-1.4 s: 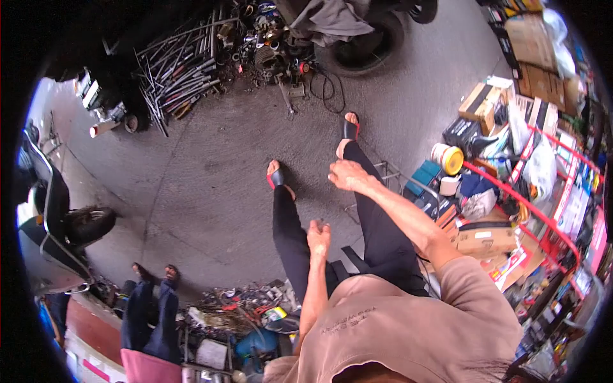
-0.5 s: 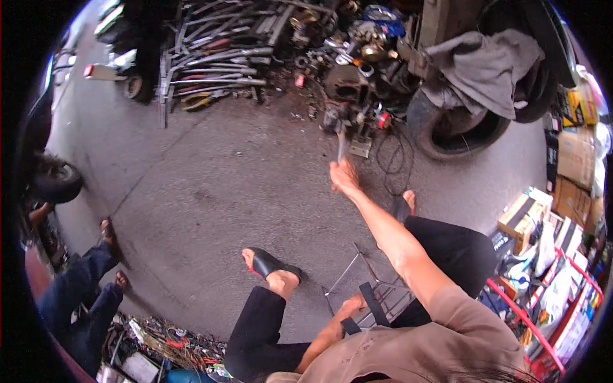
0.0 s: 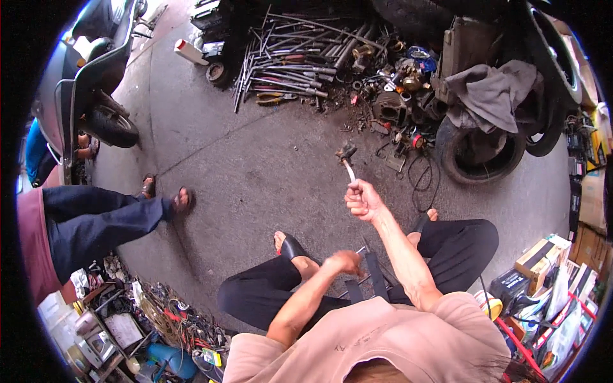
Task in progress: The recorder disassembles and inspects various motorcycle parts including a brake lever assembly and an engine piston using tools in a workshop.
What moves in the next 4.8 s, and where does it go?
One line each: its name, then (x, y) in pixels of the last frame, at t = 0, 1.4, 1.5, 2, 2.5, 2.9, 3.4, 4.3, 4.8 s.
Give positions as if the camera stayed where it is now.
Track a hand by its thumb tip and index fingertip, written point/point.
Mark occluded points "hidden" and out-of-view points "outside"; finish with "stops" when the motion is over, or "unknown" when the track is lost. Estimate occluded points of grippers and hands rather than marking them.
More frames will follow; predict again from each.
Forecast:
brake lever assembly: (347, 160) (289, 215) (286, 213) (304, 208) (288, 203) (292, 195) (320, 183) (182, 204) (200, 197)
left hand: (361, 276)/(355, 265) (304, 246)/(309, 235) (300, 241)/(304, 232) (302, 244)/(310, 232) (295, 241)/(292, 248) (290, 228)/(293, 241) (322, 218)/(320, 221) (174, 228)/(192, 221) (192, 217)/(202, 205)
right hand: (350, 184)/(362, 196) (310, 282)/(318, 296) (315, 289)/(322, 300) (348, 265)/(357, 248) (340, 265)/(346, 250) (382, 203)/(392, 197) (326, 216)/(327, 212) (299, 173)/(309, 170) (309, 118)/(315, 115)

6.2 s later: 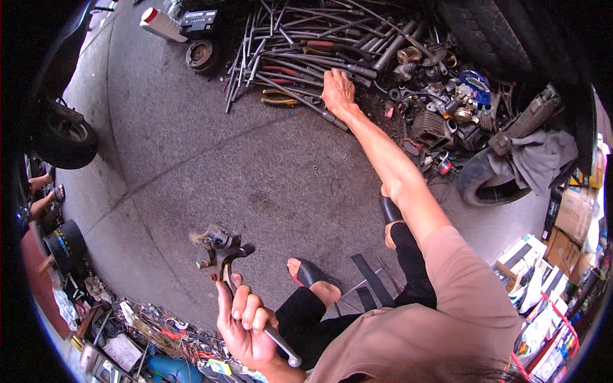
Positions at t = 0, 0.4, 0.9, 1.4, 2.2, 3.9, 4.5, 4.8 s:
brake lever assembly: hidden (228, 258) (231, 263) (237, 261) (232, 272) (224, 288) (249, 291) (241, 350)
long T-handle wrench with large socket: hidden hidden hidden (246, 57) (238, 147) stops
dark T-handle socket wrench: (302, 101) (302, 101) (294, 100) (292, 93) (256, 120) (266, 111) (297, 111) (297, 111)
thin T-handle socket wrench: hidden hidden hidden hidden (251, 133) (280, 115) stops
right hand: (328, 87)/(328, 78) (311, 90)/(310, 88) (297, 121)/(303, 103) (325, 94)/(325, 92) (272, 138)/(278, 147) (279, 132)/(288, 135) (358, 144)/(359, 136) (421, 203)/(422, 196)

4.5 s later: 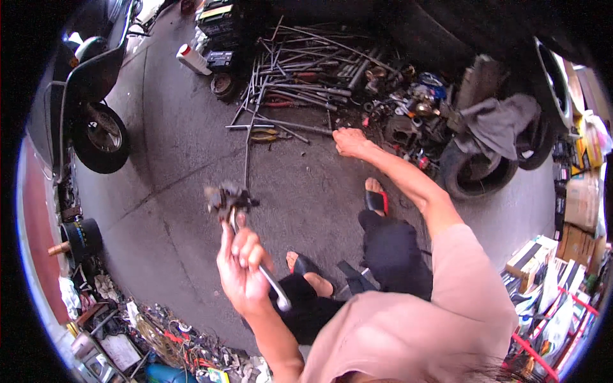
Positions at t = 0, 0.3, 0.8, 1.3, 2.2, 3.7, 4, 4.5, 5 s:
brake lever assembly: (232, 208) (209, 198) (183, 249) (215, 209) (214, 188) (227, 180) (191, 154) (205, 197) (185, 204)
steel T-handle socket wrench: hidden hidden hidden hidden hidden (313, 176) (367, 154) (349, 141) (336, 173)
long slender T-handle wrench: (335, 43) (335, 43) (335, 43) (331, 40) (316, 112) stops
left hand: (220, 227)/(237, 215) (208, 215)/(231, 211) (185, 274)/(203, 260) (201, 227)/(219, 216) (204, 218)/(206, 225) (225, 190)/(244, 192) (208, 172)/(223, 170) (230, 219)/(239, 221) (209, 226)/(225, 229)
right hand: (341, 146)/(342, 141) (402, 193)/(404, 189) (337, 121)/(342, 119) (359, 56)/(363, 50) (318, 63)/(320, 62) (331, 179)/(317, 172) (375, 153)/(363, 157) (475, 164)/(452, 152) (481, 194)/(453, 181)

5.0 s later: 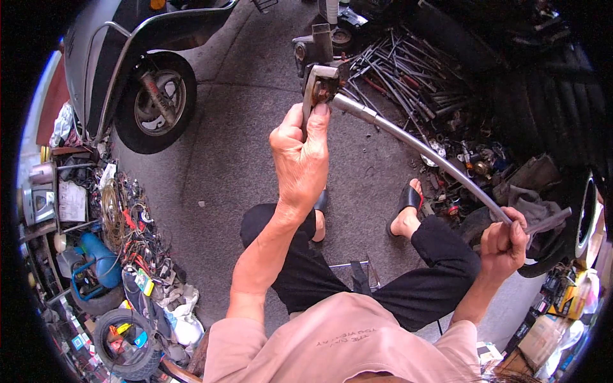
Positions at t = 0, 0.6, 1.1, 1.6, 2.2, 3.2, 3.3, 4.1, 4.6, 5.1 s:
brake lever assembly: (320, 79) (329, 77) (320, 92) (342, 98) (358, 129) (305, 103) (310, 109) (295, 95) (361, 96) (358, 106)
steel T-handle socket wrench: (431, 153) (418, 153) (415, 175) (422, 188) (414, 223) (389, 246) (392, 251) (369, 269) (437, 217) (430, 233)
left hand: (325, 110)/(330, 125) (328, 109)/(324, 104) (335, 114)/(327, 137) (348, 119)/(332, 142) (356, 140)/(333, 167) (293, 124)/(310, 126) (297, 126)/(318, 133) (282, 105)/(295, 131) (355, 114)/(338, 149) (347, 118)/(336, 153)
right hand: (519, 228)/(507, 207) (495, 212)/(486, 207) (467, 220)/(475, 228) (451, 240)/(457, 235) (438, 276)/(443, 273) (433, 293)/(414, 277) (426, 303)/(410, 291) (374, 321)/(371, 325) (474, 265)/(499, 262) (469, 318)/(476, 268)

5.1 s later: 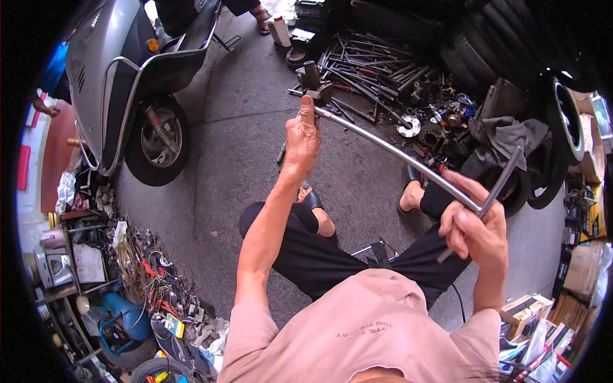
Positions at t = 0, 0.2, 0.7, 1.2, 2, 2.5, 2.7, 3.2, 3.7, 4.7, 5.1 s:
brake lever assembly: (312, 90) (315, 96) (322, 94) (347, 130) (316, 99) (327, 106) (307, 88) (327, 106) (344, 113) (310, 98) (332, 108)
steel T-handle socket wrench: (397, 153) (407, 149) (393, 175) (397, 186) (386, 169) (401, 162) (411, 140) (414, 166) (408, 177) (424, 181) (412, 182)
left hand: (306, 100)/(309, 132) (310, 108)/(307, 140) (312, 105)/(311, 140) (346, 132)/(324, 159) (312, 111)/(312, 144) (333, 121)/(321, 150) (308, 104)/(309, 133) (323, 120)/(315, 145) (332, 118)/(321, 146) (304, 105)/(307, 135) (331, 118)/(322, 149)
right hand: (472, 214)/(457, 172) (476, 193)/(475, 154) (444, 250)/(425, 239) (451, 229)/(449, 220) (445, 209)/(431, 193) (452, 205)/(445, 182) (488, 183)/(506, 150) (467, 217)/(457, 185) (439, 233)/(440, 227) (474, 214)/(448, 185) (449, 236)/(444, 218)

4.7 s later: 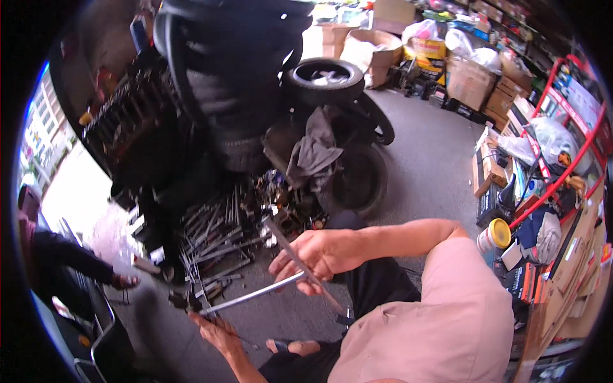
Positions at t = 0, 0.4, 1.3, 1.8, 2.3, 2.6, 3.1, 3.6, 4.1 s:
brake lever assembly: (189, 305) (203, 298) (192, 298) (212, 294) (210, 299) (181, 309) (177, 313) (183, 313) (176, 313)
steel T-handle socket wrench: (257, 293) (269, 291) (251, 281) (266, 306) (262, 301) (237, 275) (241, 289) (232, 283) (228, 290)
left hand: (191, 313)/(213, 325) (209, 305)/(228, 324) (196, 306)/(218, 321) (214, 304)/(234, 323) (209, 305)/(227, 325) (190, 312)/(216, 321) (190, 319)/(212, 327) (192, 315)/(214, 333) (181, 320)/(207, 331)
right hand: (302, 265)/(278, 270) (323, 284)/(309, 281) (312, 256)/(283, 247) (336, 313)/(298, 305) (324, 279)/(289, 293) (282, 242)/(252, 199) (282, 272)/(275, 273) (267, 227)/(242, 220) (283, 266)/(260, 251)

